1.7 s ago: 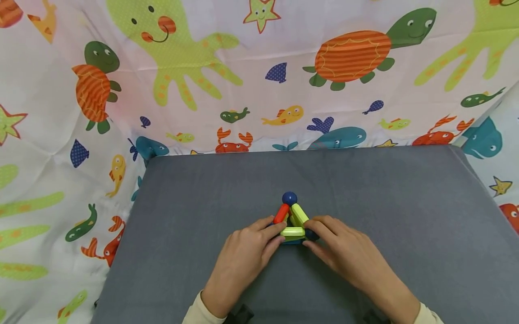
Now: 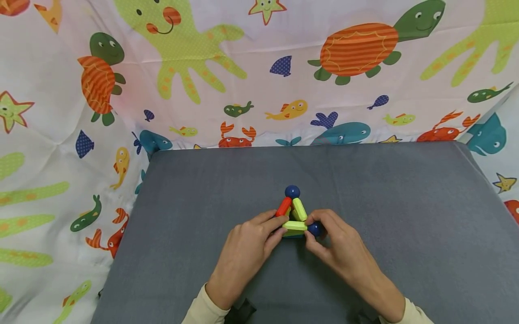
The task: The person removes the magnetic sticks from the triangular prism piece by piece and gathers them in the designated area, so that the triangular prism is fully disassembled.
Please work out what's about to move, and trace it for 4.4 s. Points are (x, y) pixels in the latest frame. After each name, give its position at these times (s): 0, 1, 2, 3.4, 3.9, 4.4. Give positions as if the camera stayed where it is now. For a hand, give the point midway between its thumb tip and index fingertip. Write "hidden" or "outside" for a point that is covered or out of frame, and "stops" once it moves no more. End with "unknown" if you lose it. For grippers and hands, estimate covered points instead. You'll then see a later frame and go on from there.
dark blue magnetic ball: (315, 229) (332, 211) (366, 163) (359, 158) stops
right hand: (309, 228) (323, 208) (362, 164) (344, 165) (308, 213) (295, 230)

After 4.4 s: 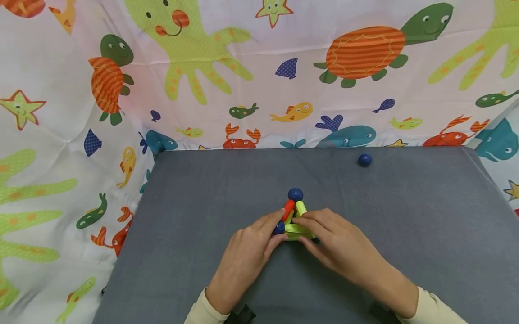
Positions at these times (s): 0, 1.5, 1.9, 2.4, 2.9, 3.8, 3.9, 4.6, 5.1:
short lime magnetic stick: (296, 229) (289, 228) (312, 209) (333, 170) (332, 160) stops
right hand: (298, 231) (290, 229) (308, 211) (333, 173) (333, 160) (330, 163) (325, 168) (302, 215) (305, 212)

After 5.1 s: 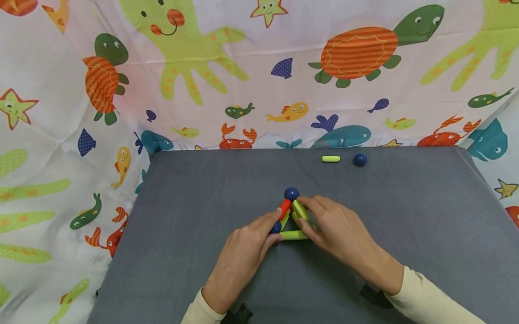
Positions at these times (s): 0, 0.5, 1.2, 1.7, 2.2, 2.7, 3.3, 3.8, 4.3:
short lime magnetic stick: (301, 210) (306, 203) (308, 194) (307, 195) (309, 195) (322, 185) (330, 168) stops
right hand: (300, 211) (306, 205) (307, 197) (300, 196) (303, 196) (314, 186) (330, 169) stops

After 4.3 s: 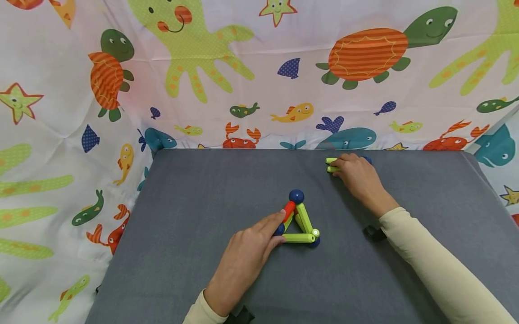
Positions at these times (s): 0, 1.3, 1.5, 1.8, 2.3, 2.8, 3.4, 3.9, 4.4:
short lime magnetic stick: (315, 233) (317, 234) (319, 233) (325, 234) (330, 235) (329, 236) (328, 236) (335, 225) (338, 192)
right hand: (334, 169) (317, 236) (321, 235) (329, 234) (336, 235) (320, 237) (321, 238) (328, 228) (339, 193)

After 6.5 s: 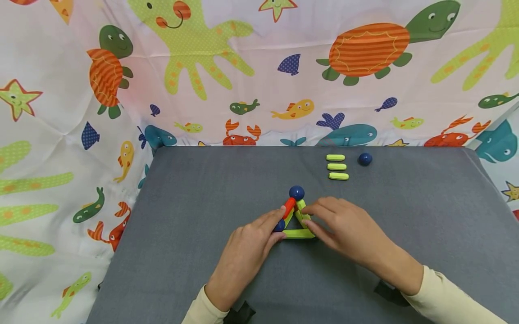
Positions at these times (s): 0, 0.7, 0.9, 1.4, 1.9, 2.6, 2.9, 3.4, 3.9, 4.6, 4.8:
long lime magnetic stick: (298, 234) (295, 235) (294, 237) (291, 241) (289, 241) (336, 224) (366, 201) (387, 181) (390, 164) stops
right hand: (303, 219) (294, 239) (295, 242) (290, 244) (289, 242) (329, 222) (361, 204) (385, 182) (390, 165) (389, 163) (385, 164)

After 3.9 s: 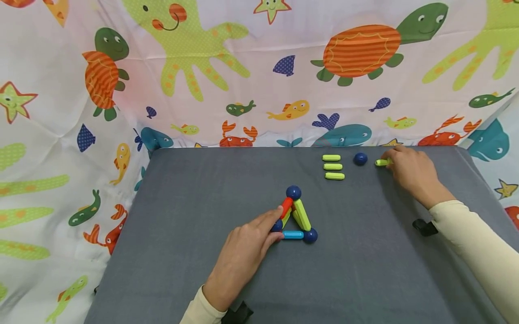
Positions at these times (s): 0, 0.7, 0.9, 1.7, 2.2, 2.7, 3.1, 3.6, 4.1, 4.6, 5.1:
magnetic stick and ball structure: (294, 219) (294, 219) (295, 219) (294, 219) (292, 227) stops
left hand: (286, 222) (286, 222) (286, 222) (285, 220) (279, 214) stops
right hand: (384, 164) (383, 162) (380, 163) (297, 198) (304, 211) stops

